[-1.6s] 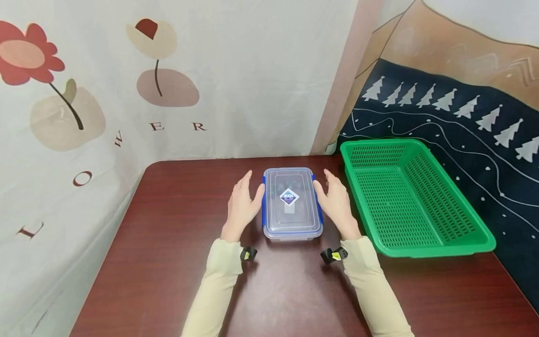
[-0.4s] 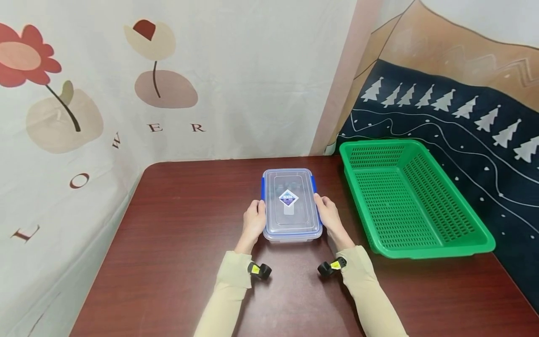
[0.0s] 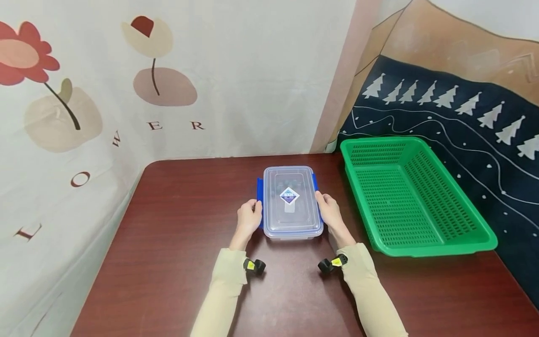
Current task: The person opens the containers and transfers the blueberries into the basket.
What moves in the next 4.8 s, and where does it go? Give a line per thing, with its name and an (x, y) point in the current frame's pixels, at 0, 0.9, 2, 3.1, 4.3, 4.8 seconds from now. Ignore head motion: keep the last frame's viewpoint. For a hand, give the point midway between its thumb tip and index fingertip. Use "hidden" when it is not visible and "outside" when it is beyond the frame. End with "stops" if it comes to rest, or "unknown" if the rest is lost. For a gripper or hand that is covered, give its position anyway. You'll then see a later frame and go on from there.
clear plastic lid with diamond label: (291, 200) (290, 200) (292, 199) (232, 195) (213, 225) (213, 225)
left hand: (253, 206) (254, 207) (260, 199) (197, 197) (180, 228) (193, 205)
right hand: (309, 198) (312, 195) (310, 198) (252, 195) (227, 235) (246, 190)

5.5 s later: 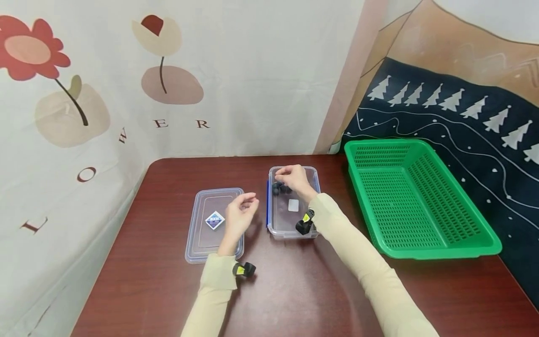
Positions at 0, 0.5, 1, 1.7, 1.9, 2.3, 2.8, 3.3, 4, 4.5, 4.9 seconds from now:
blueberry: (289, 190) (289, 190) (289, 188) (288, 175) (292, 169) (311, 155) (354, 147) (376, 158) (362, 171) stops
left hand: (248, 199) (263, 202) stops
right hand: (269, 176) (280, 180) (281, 187) (281, 175) (285, 170) (305, 155) (348, 146) (370, 157) (371, 154) (342, 140) (311, 144)

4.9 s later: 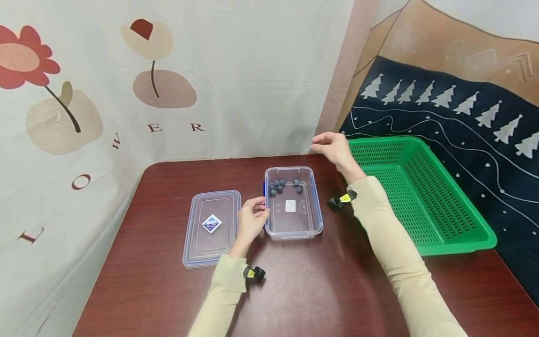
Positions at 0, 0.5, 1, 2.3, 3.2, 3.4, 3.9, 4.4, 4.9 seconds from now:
blueberry: (279, 189) (279, 189) (279, 189) (278, 188) (280, 178) (286, 168) (317, 151) (358, 148) (375, 159)
right hand: (305, 144) (276, 169) (271, 181) (271, 188) (274, 178) (280, 169) (311, 151) (353, 147) (369, 158)

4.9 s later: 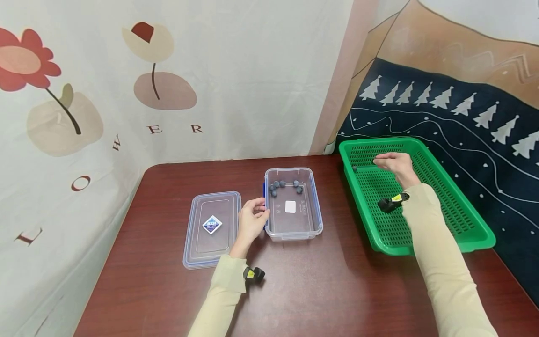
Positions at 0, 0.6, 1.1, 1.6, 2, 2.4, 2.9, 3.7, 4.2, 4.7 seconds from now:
blueberry: (374, 160) (367, 169) stops
blueberry: (274, 194) (274, 194) (274, 194) (274, 194) (274, 194) (274, 194) (274, 194) (272, 200) (278, 186) (308, 164)
right hand: (368, 159) (368, 152) (346, 140) (308, 146) (279, 165) (269, 182) (266, 190) (263, 198) (272, 187) (302, 163)

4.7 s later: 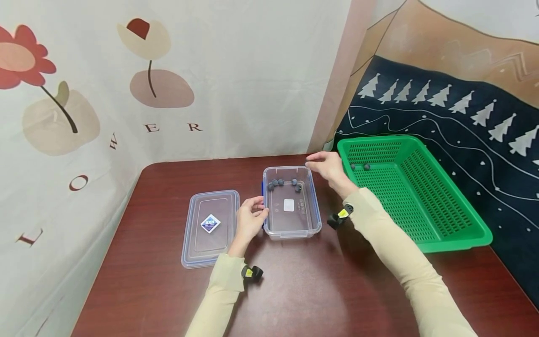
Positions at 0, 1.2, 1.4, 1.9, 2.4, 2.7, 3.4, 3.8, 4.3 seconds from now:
blueberry: (307, 163) (371, 162) (370, 162) (361, 174) stops
right hand: (300, 162) (366, 158) (366, 159) (349, 143) (316, 142) (297, 150) (268, 174) (266, 178) (264, 181)

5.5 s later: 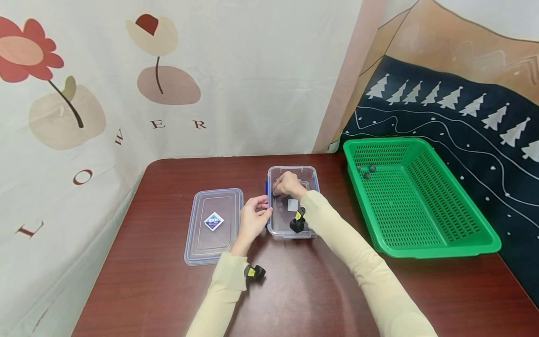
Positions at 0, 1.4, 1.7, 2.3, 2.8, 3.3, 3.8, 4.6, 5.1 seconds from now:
blueberry: (275, 191) (327, 150) (357, 148) (380, 165) (365, 167) stops
right hand: (267, 193) (321, 149) (351, 147) (373, 165) (368, 157) (328, 149) (292, 158) (271, 175) (268, 182)

